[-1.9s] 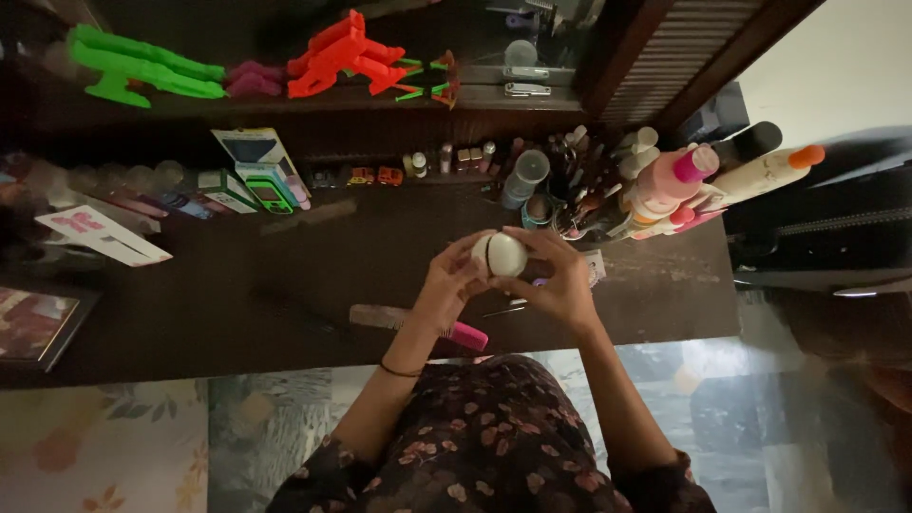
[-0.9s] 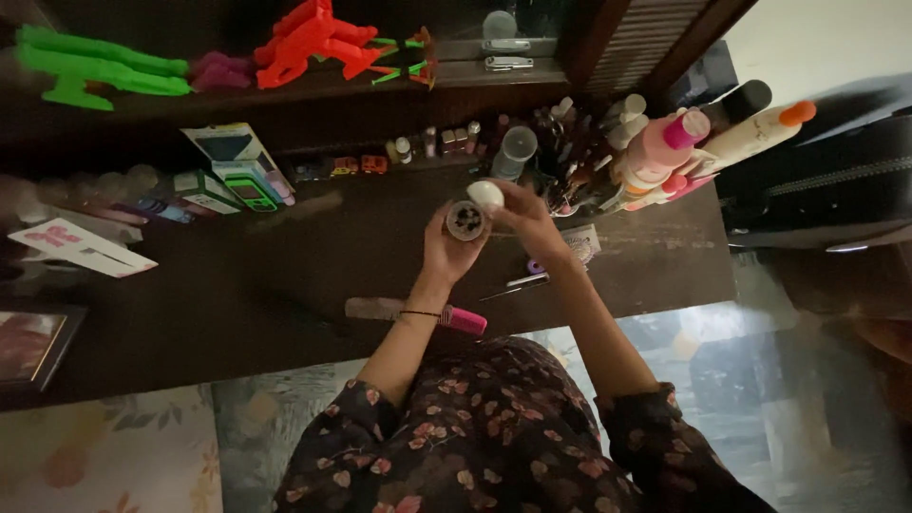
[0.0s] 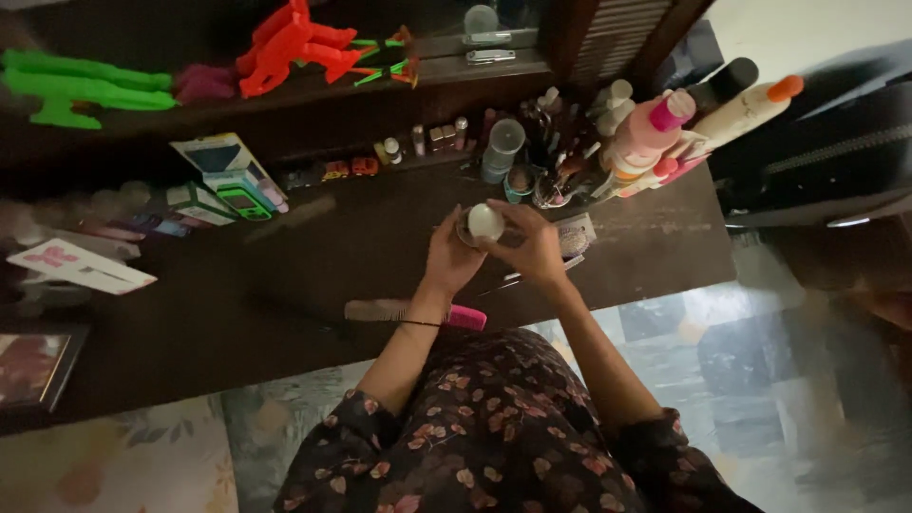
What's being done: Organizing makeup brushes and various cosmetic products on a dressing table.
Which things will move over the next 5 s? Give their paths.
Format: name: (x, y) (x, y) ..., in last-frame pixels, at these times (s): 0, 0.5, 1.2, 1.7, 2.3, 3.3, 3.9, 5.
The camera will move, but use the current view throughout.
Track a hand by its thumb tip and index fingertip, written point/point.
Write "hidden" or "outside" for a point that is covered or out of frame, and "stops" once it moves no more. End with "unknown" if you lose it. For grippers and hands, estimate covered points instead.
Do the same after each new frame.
small clear jar: (469, 231) (480, 243) hidden hidden hidden (493, 234) (499, 232) (543, 198)
round white jar lid: (486, 222) (488, 233) (503, 229) (529, 248) (532, 241) (499, 223) (500, 223) (544, 185)
left hand: (454, 209)/(473, 209) (468, 216)/(486, 217) (495, 229)/(498, 212) (504, 222)/(532, 237) (530, 250)/(530, 233) (486, 212)/(500, 205) (465, 214)/(483, 193) (560, 212)/(536, 173)
right hand: (484, 240)/(492, 199) (482, 252)/(489, 212) (494, 248)/(510, 210) (513, 259)/(531, 234) (520, 254)/(533, 224) (495, 241)/(504, 199) (494, 244)/(498, 194) (578, 194)/(562, 175)

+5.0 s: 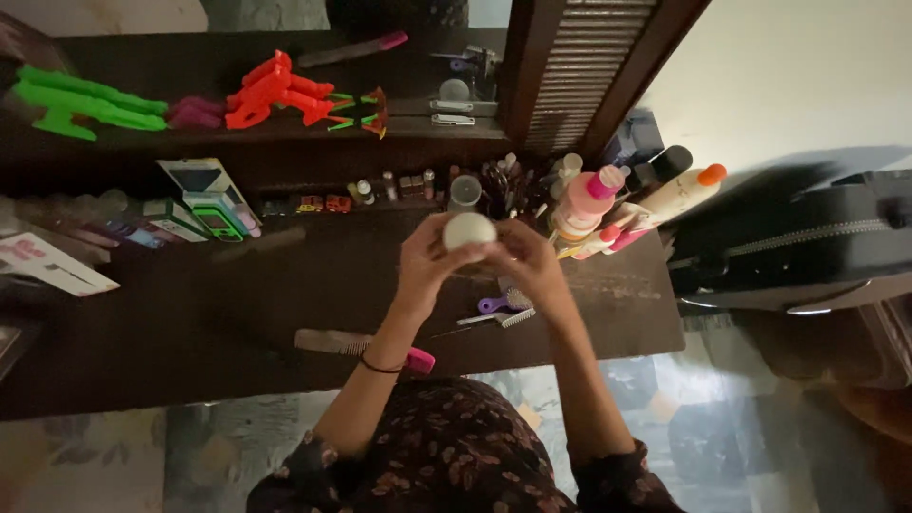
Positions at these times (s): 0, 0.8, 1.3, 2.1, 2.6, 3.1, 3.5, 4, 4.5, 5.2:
small clear jar: (469, 244) hidden hidden (546, 173) stops
round white jar lid: (469, 232) (527, 162) (534, 164) (546, 167) stops
pink comb: (413, 358) (413, 358) (413, 358) (413, 358) (390, 343) (368, 329) (391, 338) (417, 352) (412, 307) (415, 280)
translucent brown comb: (349, 343) (349, 343) (349, 343) (349, 343) (332, 345) (343, 328) (368, 332) (406, 331) (433, 311) (424, 271)
black comb: hidden hidden hidden (230, 323) (235, 333) (257, 332) (356, 267) (397, 228) (399, 223) (398, 217)
left hand: (478, 256)/(466, 222) (433, 249)/(432, 244) (408, 254)/(407, 247) (268, 292)/(250, 277) (273, 341)/(214, 347) (280, 338)/(228, 338) (343, 290)/(334, 267) (382, 239)/(390, 223) (394, 233)/(387, 220) (384, 280)/(385, 275)
right hand: (495, 243)/(491, 227) (535, 176)/(543, 148) (544, 152)/(552, 149) (407, 289)/(395, 274) (332, 343)/(360, 332) (374, 353)/(376, 326) (389, 348)/(388, 326) (418, 364)/(420, 340) (432, 307)/(432, 302) (433, 282)/(435, 277)

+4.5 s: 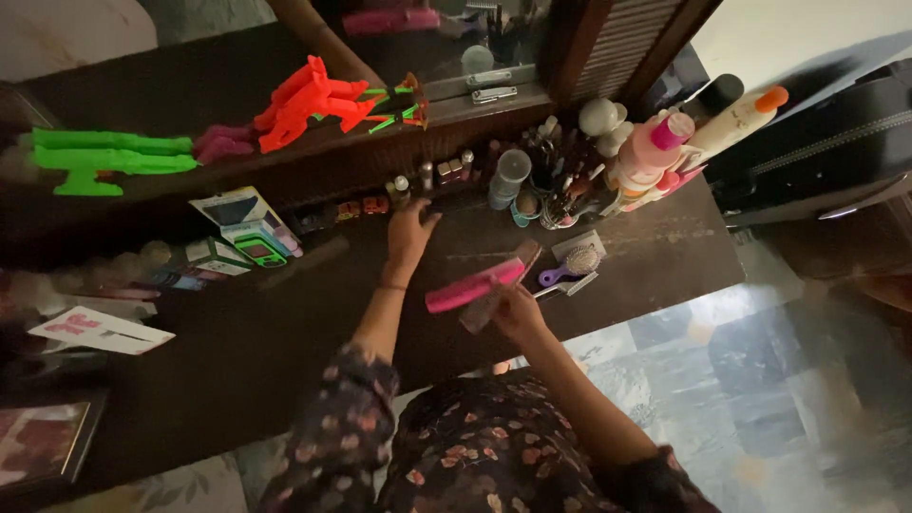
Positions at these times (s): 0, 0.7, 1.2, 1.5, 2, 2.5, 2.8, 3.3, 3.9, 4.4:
pink comb: (475, 286) (473, 259) (528, 244) (516, 249) (468, 269) (456, 239) (457, 221) (453, 219) (457, 219) (445, 235)
translucent brown comb: (500, 286) (483, 248) (464, 259) (450, 247) (474, 255) (458, 233) (456, 215) (451, 230) (457, 229) (444, 231)
small purple hairbrush: (571, 265) (571, 265) (571, 265) (571, 265) (571, 265) (571, 265) (571, 265) (571, 265) (567, 256) (484, 246)
left hand: (439, 216)/(429, 204) (444, 267)/(442, 261) (438, 269)/(432, 263) (438, 277)/(430, 267) (416, 256)/(438, 263) (429, 245)/(421, 237) (431, 229)/(420, 221) (423, 229)/(400, 221) (432, 236)/(426, 227) (467, 266)/(464, 247)
right hand: (496, 282)/(494, 277) (491, 257)/(490, 251) (547, 242)/(540, 248) (527, 260)/(524, 249) (491, 263)/(492, 261) (488, 224)/(491, 227) (493, 215)/(503, 207) (531, 263)/(539, 247) (563, 259)/(586, 235) (481, 250)/(517, 241)

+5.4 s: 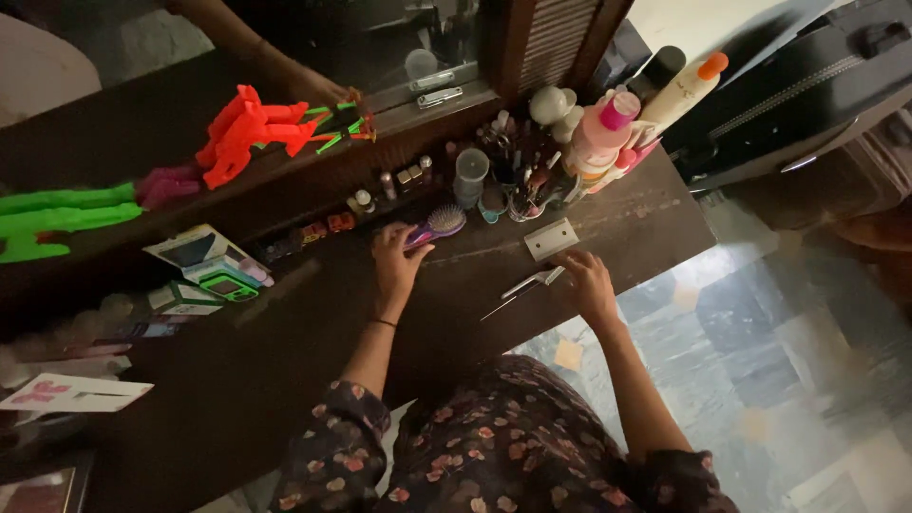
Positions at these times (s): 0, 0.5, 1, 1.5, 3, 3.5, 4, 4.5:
small white comb: (536, 279) (516, 282) (428, 238) (427, 221) (434, 217) (430, 216) (418, 221) (407, 219)
black tail comb with metal tip: (514, 298) (514, 298) (514, 302) (515, 300) (546, 180) hidden hidden hidden
white rectangular case: (551, 239) (551, 239) (551, 239) (551, 239) (551, 239) (551, 239) (545, 242) (527, 260)
left hand: (433, 246)/(416, 227) (502, 292)/(498, 280) (411, 240)/(409, 230) (410, 229)/(404, 218) (405, 231)/(398, 219) (405, 232)/(397, 216) (402, 227)/(397, 219) (394, 216)/(395, 208)
right hand: (571, 281)/(555, 258) (541, 279)/(536, 265) (545, 291)/(541, 273) (542, 291)/(539, 275) (557, 173)/(550, 166) (552, 181)/(563, 149) (533, 261)/(560, 236) (511, 281)/(546, 254)

